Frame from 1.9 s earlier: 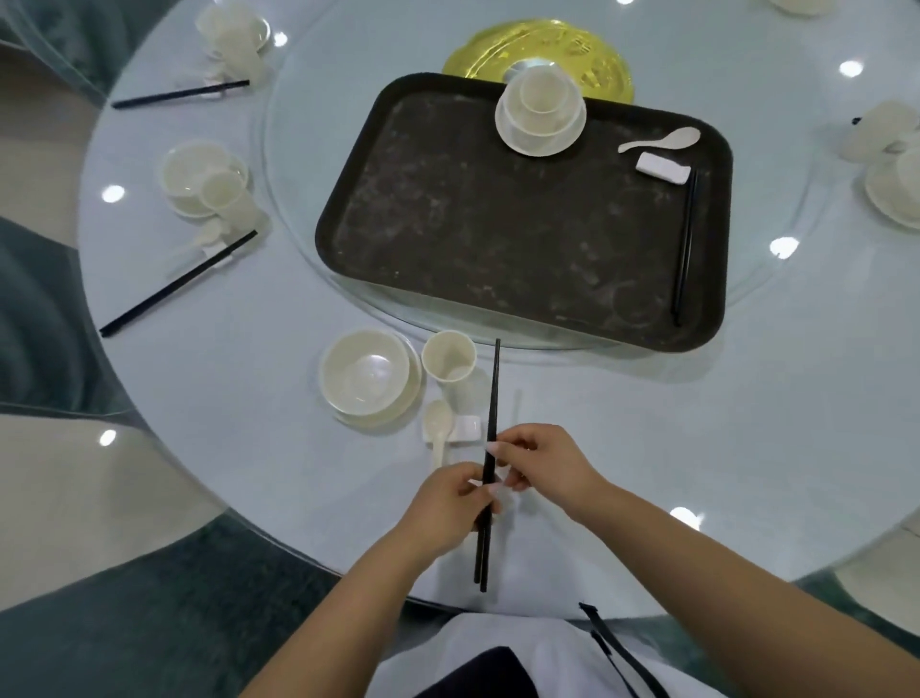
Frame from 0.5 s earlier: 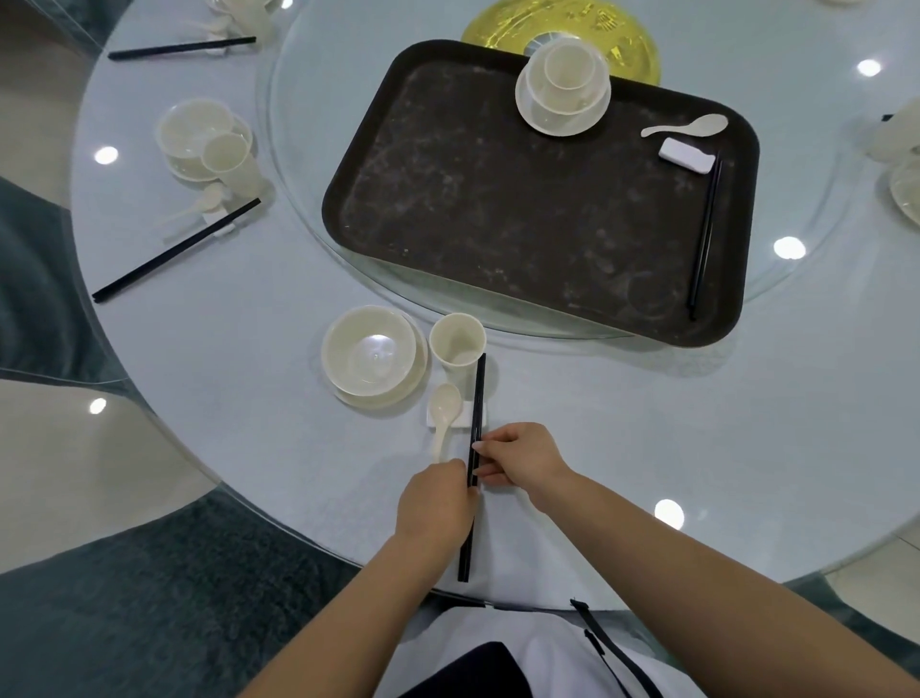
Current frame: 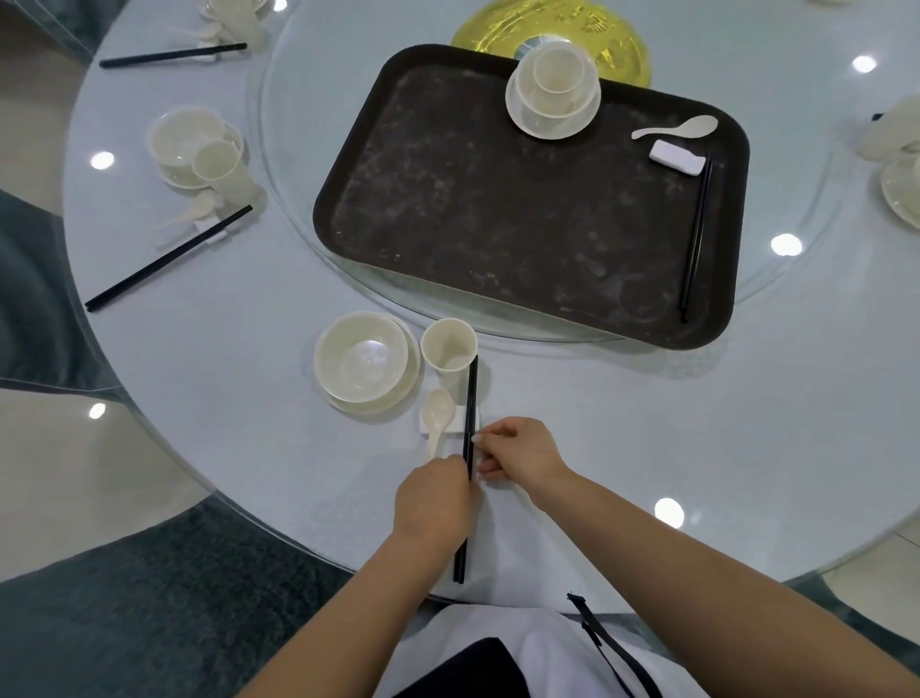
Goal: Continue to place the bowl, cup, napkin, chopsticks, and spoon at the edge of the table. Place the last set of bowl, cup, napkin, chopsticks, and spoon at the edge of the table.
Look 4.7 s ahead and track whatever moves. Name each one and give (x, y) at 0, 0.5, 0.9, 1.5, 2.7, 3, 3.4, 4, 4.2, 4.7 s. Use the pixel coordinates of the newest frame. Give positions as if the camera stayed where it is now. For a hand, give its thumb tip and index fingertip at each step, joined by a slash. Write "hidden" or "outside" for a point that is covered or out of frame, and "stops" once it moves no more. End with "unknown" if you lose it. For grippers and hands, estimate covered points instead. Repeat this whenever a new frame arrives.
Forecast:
left hand: (467, 468)/(456, 484) (426, 418)/(404, 425) (436, 420)/(412, 415) (424, 400)/(405, 389) (586, 425)/(593, 429) (715, 476)/(707, 484) outside outside outside outside
right hand: (480, 441)/(478, 442) (465, 371)/(470, 333) (465, 376)/(468, 336) (599, 338)/(599, 307) (707, 391)/(715, 357) (834, 471)/(804, 455) outside outside outside outside

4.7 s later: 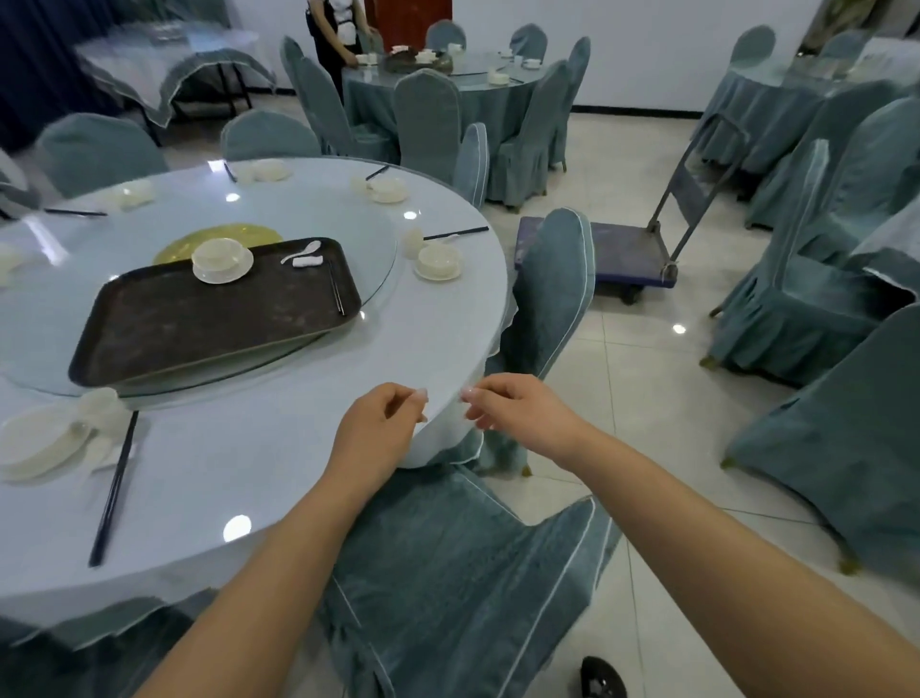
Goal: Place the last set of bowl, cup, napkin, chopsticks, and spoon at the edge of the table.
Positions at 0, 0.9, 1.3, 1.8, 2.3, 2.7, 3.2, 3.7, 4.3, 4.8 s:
dark brown serving tray: (213, 312) (213, 312) (213, 312) (213, 312) (213, 312) (213, 312) (213, 312) (240, 316) (262, 307) (287, 295)
left hand: (421, 386)/(425, 399) (583, 298)/(588, 309) (515, 279)/(521, 289) (448, 291)/(451, 303) (424, 262)/(429, 273) (402, 261)/(408, 272) (334, 288)/(338, 298) (307, 315)/(301, 326) (307, 310)/(290, 318) (293, 319)/(283, 326)
right hand: (464, 384)/(459, 398) (615, 289)/(616, 310) (545, 263)/(548, 276) (454, 281)/(456, 292) (438, 244)/(441, 254) (421, 243)/(423, 253) (362, 287)/(369, 291) (348, 303)/(355, 303) (375, 277)/(381, 277) (381, 257)/(384, 259)

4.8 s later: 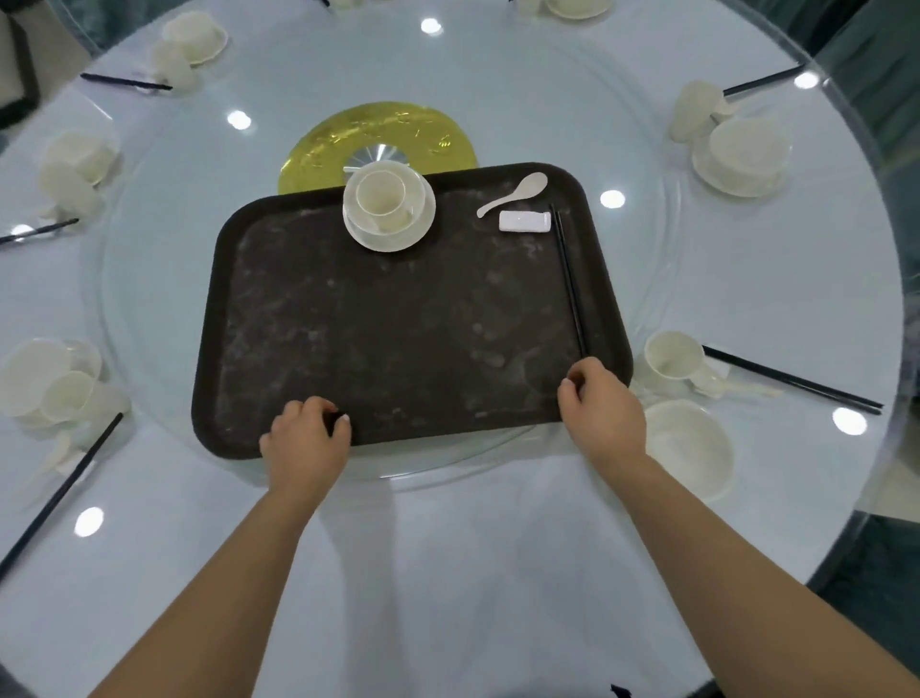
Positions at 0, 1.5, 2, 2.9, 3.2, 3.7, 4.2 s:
dark brown serving tray: (407, 311) (389, 317) stops
left hand: (341, 414)/(328, 411) (381, 416)/(314, 411) (370, 420)/(308, 419) (369, 421)/(308, 414) stops
right hand: (566, 378)/(569, 385) (659, 367)/(687, 316) (751, 384)/(761, 352) (744, 391)/(740, 379) (745, 390)/(739, 380) (739, 391)/(735, 367) (742, 391)/(737, 368)

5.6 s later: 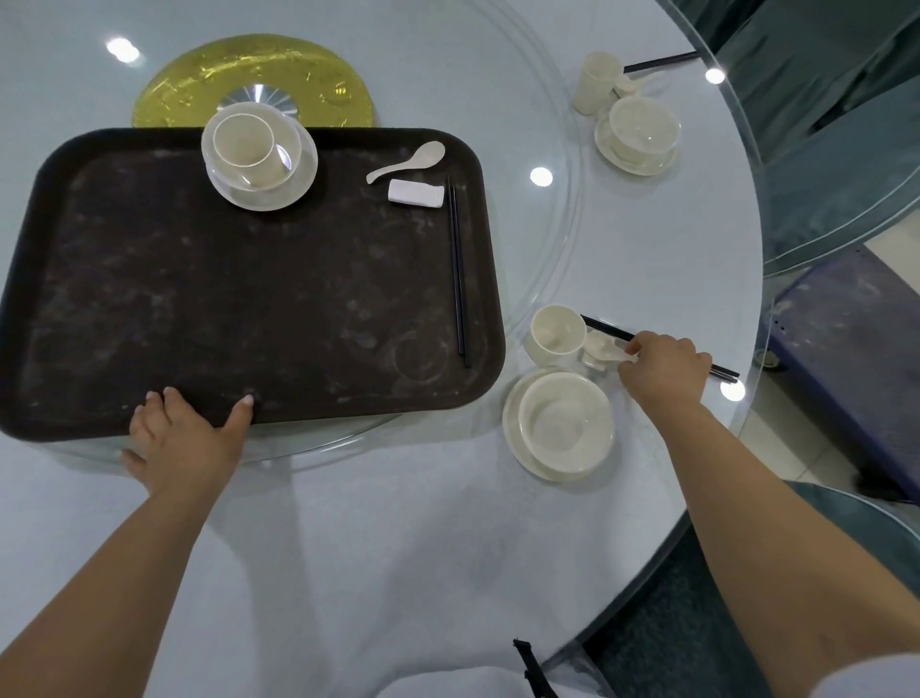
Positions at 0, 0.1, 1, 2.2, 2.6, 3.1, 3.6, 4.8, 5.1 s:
left hand: (245, 398)/(164, 389) (245, 398)/(164, 389) (244, 399)/(164, 389) (244, 398)/(164, 388) (242, 397)/(164, 390) (243, 397)/(164, 387) (242, 397)/(163, 389) (453, 413)/(437, 365) (626, 423)/(627, 384)

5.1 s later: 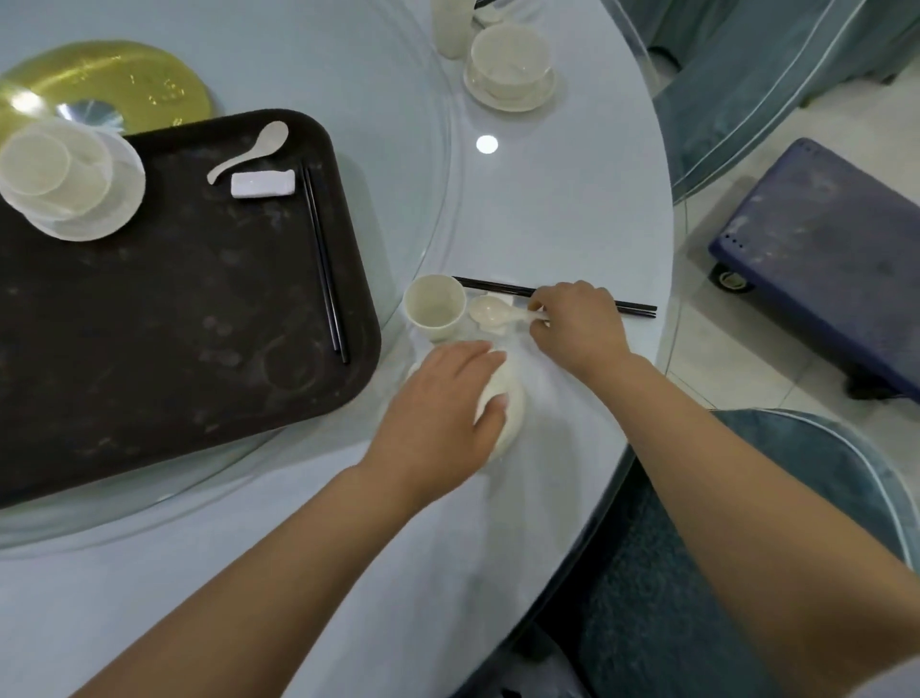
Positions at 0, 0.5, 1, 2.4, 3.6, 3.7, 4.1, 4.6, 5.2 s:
white saucer: (83, 186) (83, 186) (83, 186) (83, 186) (93, 577) (81, 638) (80, 677) (46, 659) (46, 659)
small white bowl: (56, 171) (56, 171) (56, 171) (56, 171) (66, 566) (53, 631) (54, 678) outside (42, 660)
white teacup: (36, 165) (36, 165) (36, 165) (36, 165) (34, 582) (15, 652) outside outside (37, 606)
left hand: (499, 394)/(499, 348) (527, 375)/(514, 355) (527, 365)/(518, 319) (124, 419)/(5, 410) outside outside outside outside outside
right hand: (541, 311)/(532, 300) (544, 317)/(537, 305) (541, 321)/(534, 302) (150, 199)/(165, 208) (146, 549)/(128, 544) (151, 598)/(141, 591) (133, 643)/(134, 619) outside/(14, 632) (52, 637)/(72, 548)

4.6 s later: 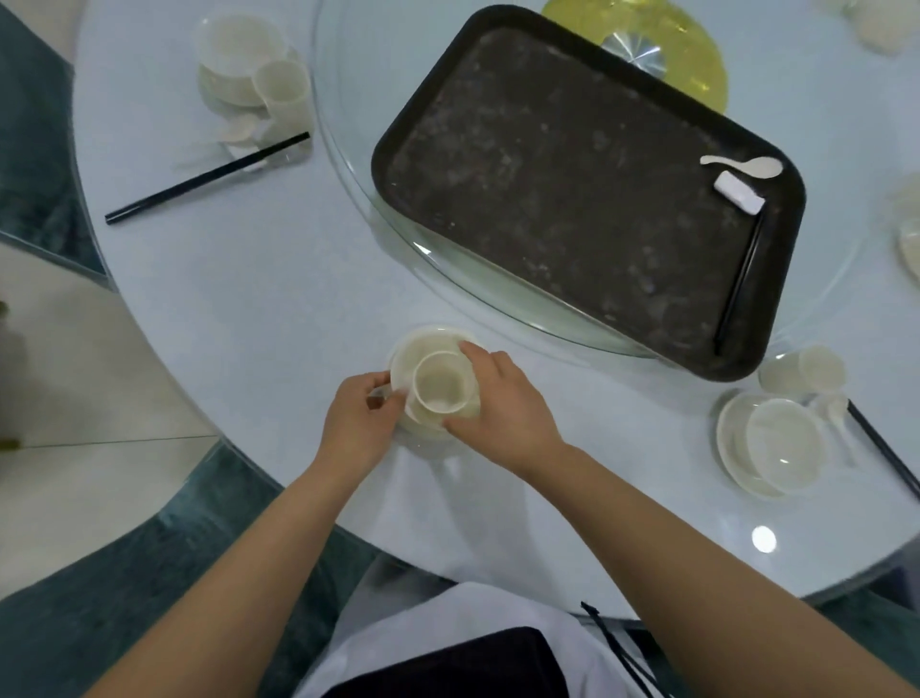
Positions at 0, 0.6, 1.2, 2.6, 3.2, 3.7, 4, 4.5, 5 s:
small white bowl: (433, 374) (426, 365) (428, 360) hidden (421, 357) stops
white teacup: (443, 383) (530, 344) (528, 351) stops
white rectangular chopstick rest: (739, 193) (739, 193) (739, 193) (739, 193) (733, 191) (700, 229) (633, 318) (569, 383) (512, 437)
left hand: (404, 383)/(410, 379) (385, 363)/(387, 343) (393, 356)/(396, 341) (619, 284)/(599, 254) (617, 281)/(600, 251) (628, 281)/(609, 253) (622, 300)/(625, 307) (539, 369)/(557, 376) (489, 428)/(485, 433)
right hand: (444, 415)/(462, 340) (506, 366)/(544, 326) (517, 382)/(558, 325) (721, 258)/(731, 246) (730, 197)/(744, 193) (688, 242)/(701, 234) (618, 330)/(626, 314) (588, 390)/(584, 397) (540, 427)/(543, 452)

